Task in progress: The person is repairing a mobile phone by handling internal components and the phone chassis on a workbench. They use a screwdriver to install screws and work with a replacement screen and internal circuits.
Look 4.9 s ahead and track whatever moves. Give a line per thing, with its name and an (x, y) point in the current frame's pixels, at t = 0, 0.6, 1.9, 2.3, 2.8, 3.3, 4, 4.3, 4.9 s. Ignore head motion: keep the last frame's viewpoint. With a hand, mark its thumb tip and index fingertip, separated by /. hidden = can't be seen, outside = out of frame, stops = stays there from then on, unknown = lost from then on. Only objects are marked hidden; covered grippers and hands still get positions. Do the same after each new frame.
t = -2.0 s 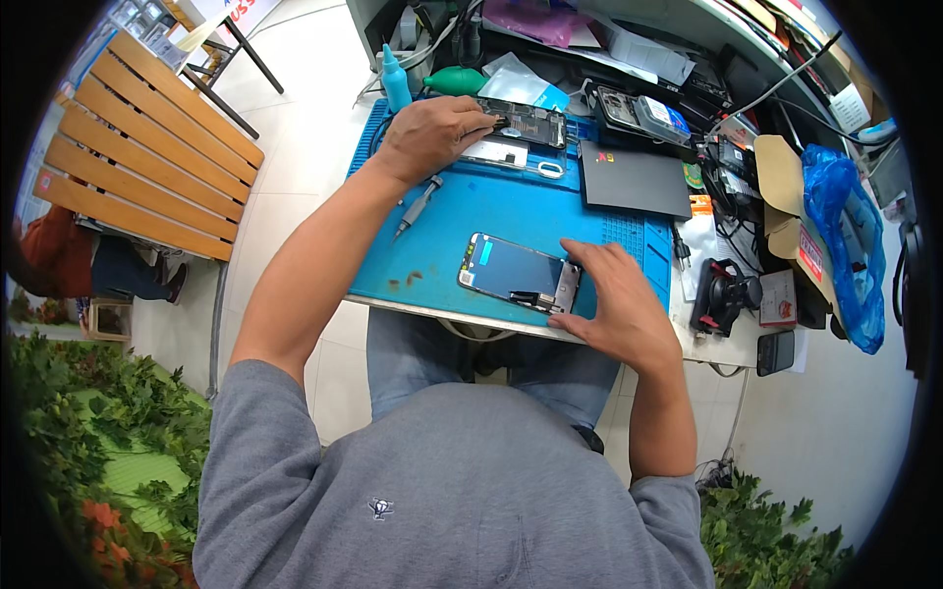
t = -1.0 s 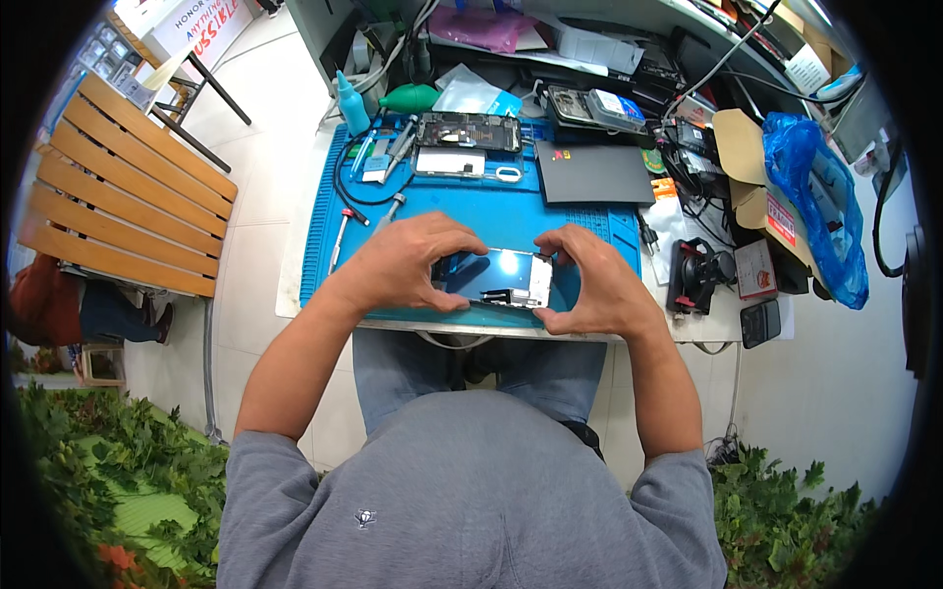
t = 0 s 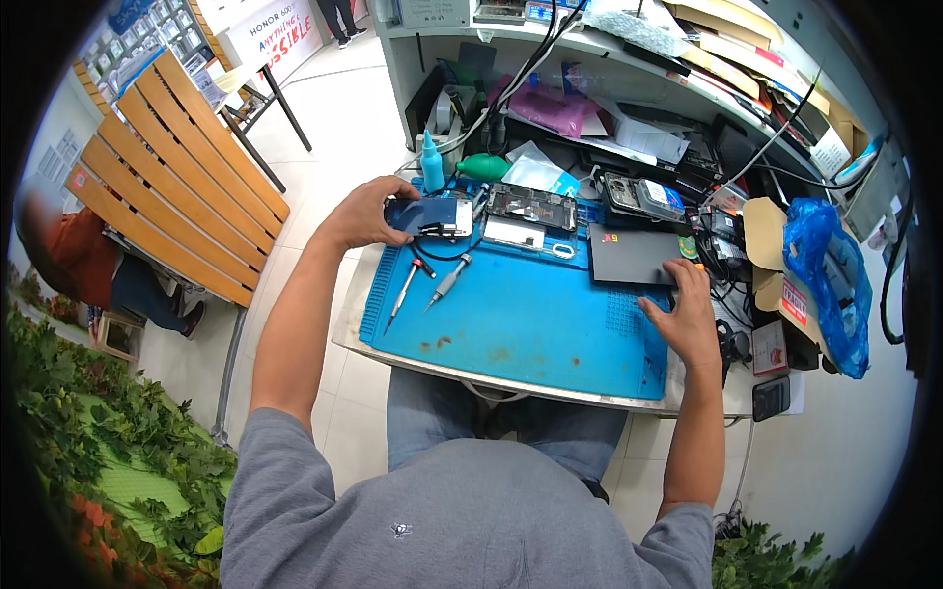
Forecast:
phone screen with dark blue backing: (430, 216) (438, 227) (432, 237) stops
replacement phone screen: hidden hidden hidden hidden hidden hidden (508, 302) (506, 295) (519, 286)
black box lid: (635, 255) (636, 257) (625, 266) (630, 272) (564, 308) (547, 311) (631, 247) (657, 256) (671, 276)
box tray with white insert: hidden hidden hidden hidden hidden hidden (507, 304) (506, 297) (521, 288)
left hand: (408, 241)/(415, 198) (413, 254)/(414, 192) (445, 284)/(442, 255) (529, 337)/(530, 279) (576, 346)/(562, 272) (565, 337)/(546, 263) (494, 330)/(523, 248) (500, 336)/(502, 239) (522, 335)/(501, 242)
right hand: (648, 304)/(669, 267) (640, 296)/(686, 254) (641, 306)/(657, 249) (633, 326)/(645, 249) (574, 355)/(582, 278) (563, 356)/(564, 274) (630, 298)/(647, 233) (666, 313)/(678, 239) (652, 290)/(647, 257)

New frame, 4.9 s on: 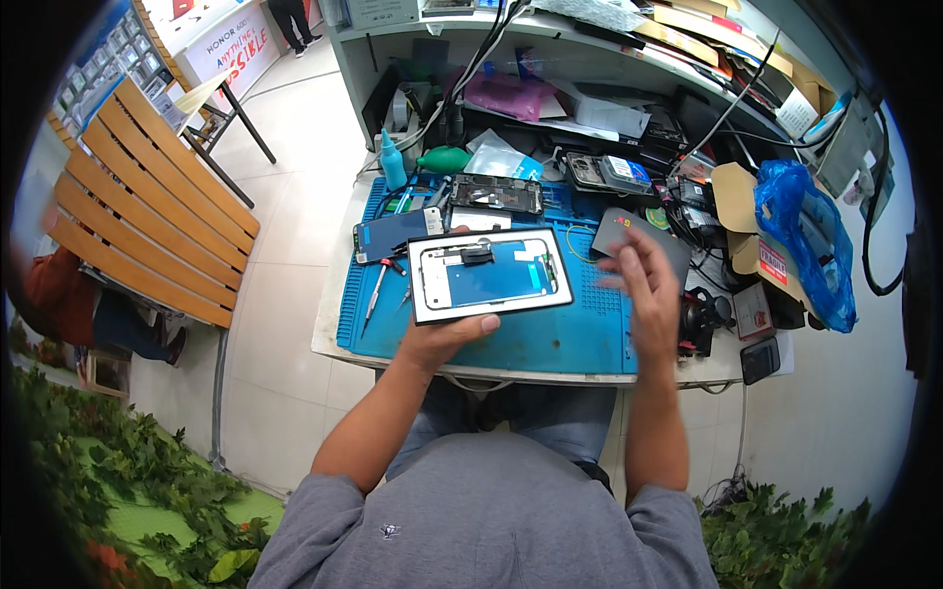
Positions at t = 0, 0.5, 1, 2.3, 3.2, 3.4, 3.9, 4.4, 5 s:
replacement phone screen: (489, 274) (521, 293) (523, 291) (494, 274) (499, 300) (501, 314) stops
box tray with white insert: (491, 275) (521, 295) (521, 295) (596, 283) (642, 257) stops
left hand: (498, 322)/(468, 232) (465, 319)/(453, 247) (507, 316)/(490, 281) (471, 284)/(470, 276) (468, 309)/(474, 310) (461, 337)/(471, 359) (465, 219)/(468, 185) (476, 202)/(493, 178) (481, 199)/(500, 149)
right hand: (625, 264)/(618, 232) (578, 280)/(558, 275) (562, 297)/(550, 285) (617, 219)/(615, 228) (519, 346)/(519, 276) (522, 349)/(519, 281) (529, 344)/(538, 294) (554, 360)/(565, 330) (547, 343)/(558, 316)

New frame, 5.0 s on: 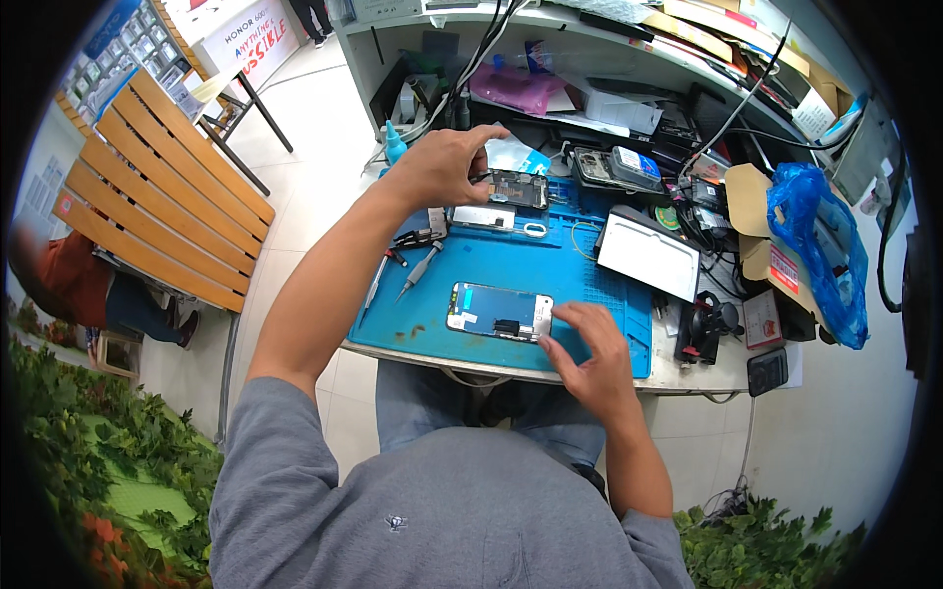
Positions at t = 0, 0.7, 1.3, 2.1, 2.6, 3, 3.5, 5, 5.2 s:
small earpiece flex cable: (483, 180) (482, 268) (472, 280) (464, 288) (465, 294) stops
left hand: (484, 192)/(504, 141) (467, 253)/(462, 194) (468, 278)/(470, 239) (459, 292)/(467, 270) (464, 298)/(465, 282) stops
right hand: (545, 340)/(557, 313) (494, 253)/(488, 255) (476, 271)/(473, 271) (488, 287)/(483, 268) (480, 311)/(477, 280) (475, 314)/(475, 285) stops

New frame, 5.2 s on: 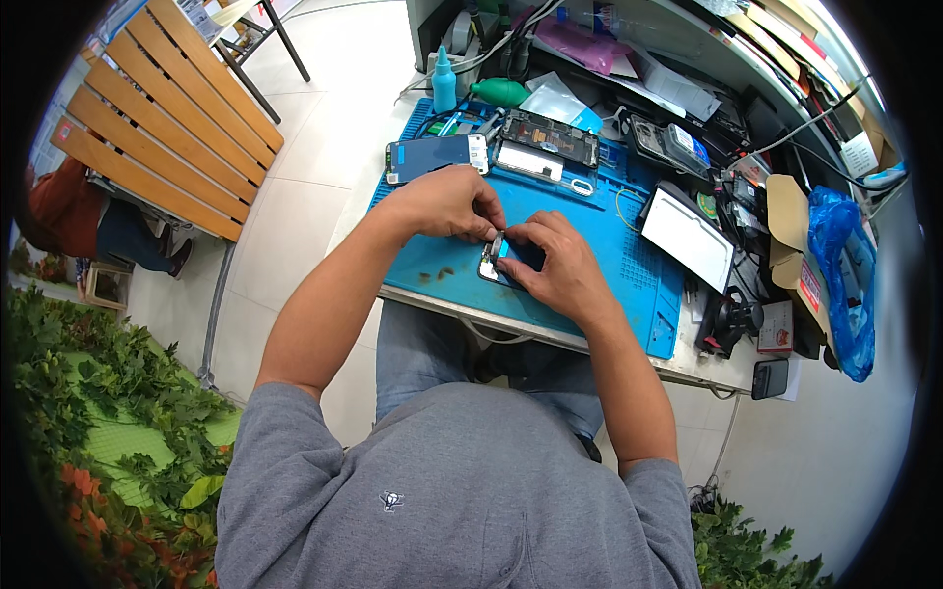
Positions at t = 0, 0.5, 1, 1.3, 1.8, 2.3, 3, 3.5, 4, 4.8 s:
left hand: (492, 239)/(494, 228) (486, 239)/(493, 223) (485, 255)/(493, 232) (482, 252)/(491, 231) (459, 262)/(486, 252) (455, 270)/(483, 256) (432, 248)/(458, 227) (399, 227)/(401, 203) (433, 214)/(433, 197) (417, 213)/(401, 192)
right hand: (502, 266)/(510, 239) (504, 261)/(511, 237) (505, 266)/(510, 241) (504, 265)/(504, 243) (503, 271)/(502, 249) (509, 271)/(504, 247) (520, 277)/(502, 246) stops

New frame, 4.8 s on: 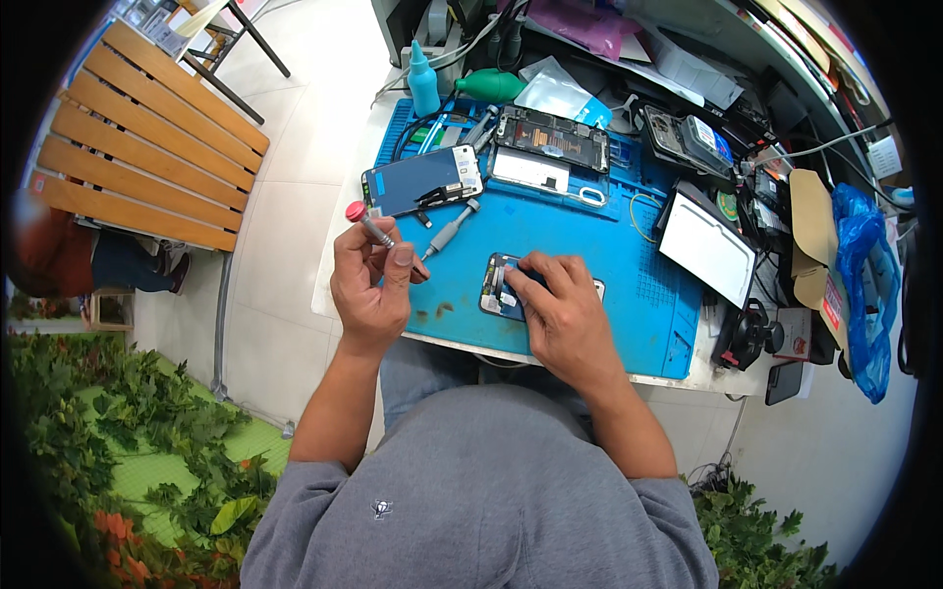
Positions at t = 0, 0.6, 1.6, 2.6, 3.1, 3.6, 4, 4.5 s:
red-capped silver screwdriver: (383, 239) (364, 226) (366, 227) (396, 247) hidden hidden hidden hidden
grey precision screwdriver: (448, 231) (448, 231) (448, 231) (448, 231) (469, 207) (532, 108) (531, 118) (500, 127)
left hand: (405, 248)/(385, 223) (377, 229)/(362, 203) (386, 228)/(359, 204) (398, 262)/(388, 237) (450, 231)/(458, 197) (532, 135)/(524, 74) (526, 141)/(531, 79) (501, 145)/(491, 73)

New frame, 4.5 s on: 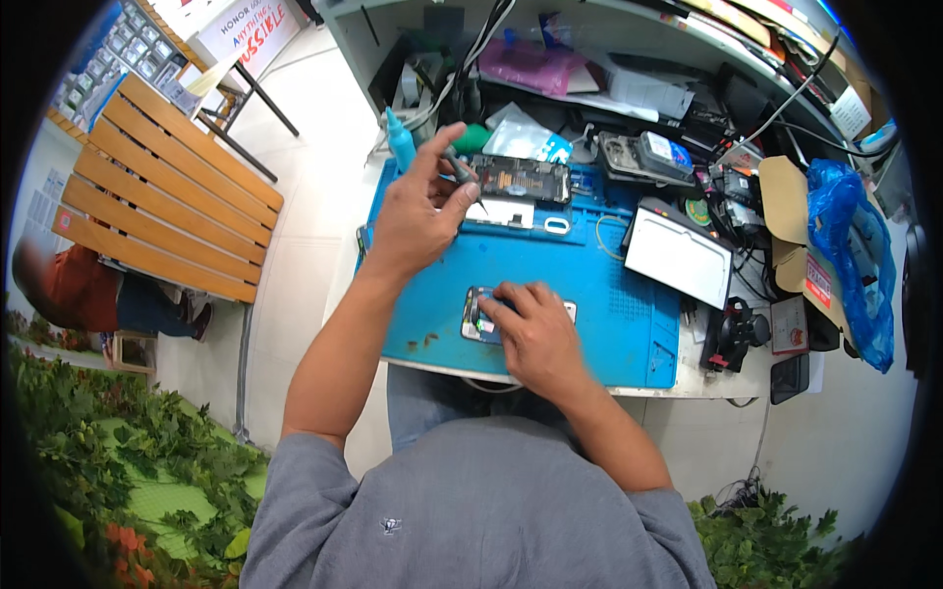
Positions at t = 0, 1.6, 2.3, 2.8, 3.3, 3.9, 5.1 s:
grey precision screwdriver: (463, 175) (413, 271) (412, 277) (418, 279) (419, 279) (410, 274) (404, 269)
left hand: (473, 191)/(458, 129) (427, 282)/(396, 235) (434, 272)/(401, 239) (438, 269)/(407, 245) (439, 266)/(407, 245) (432, 266)/(401, 238) (423, 264)/(391, 233)

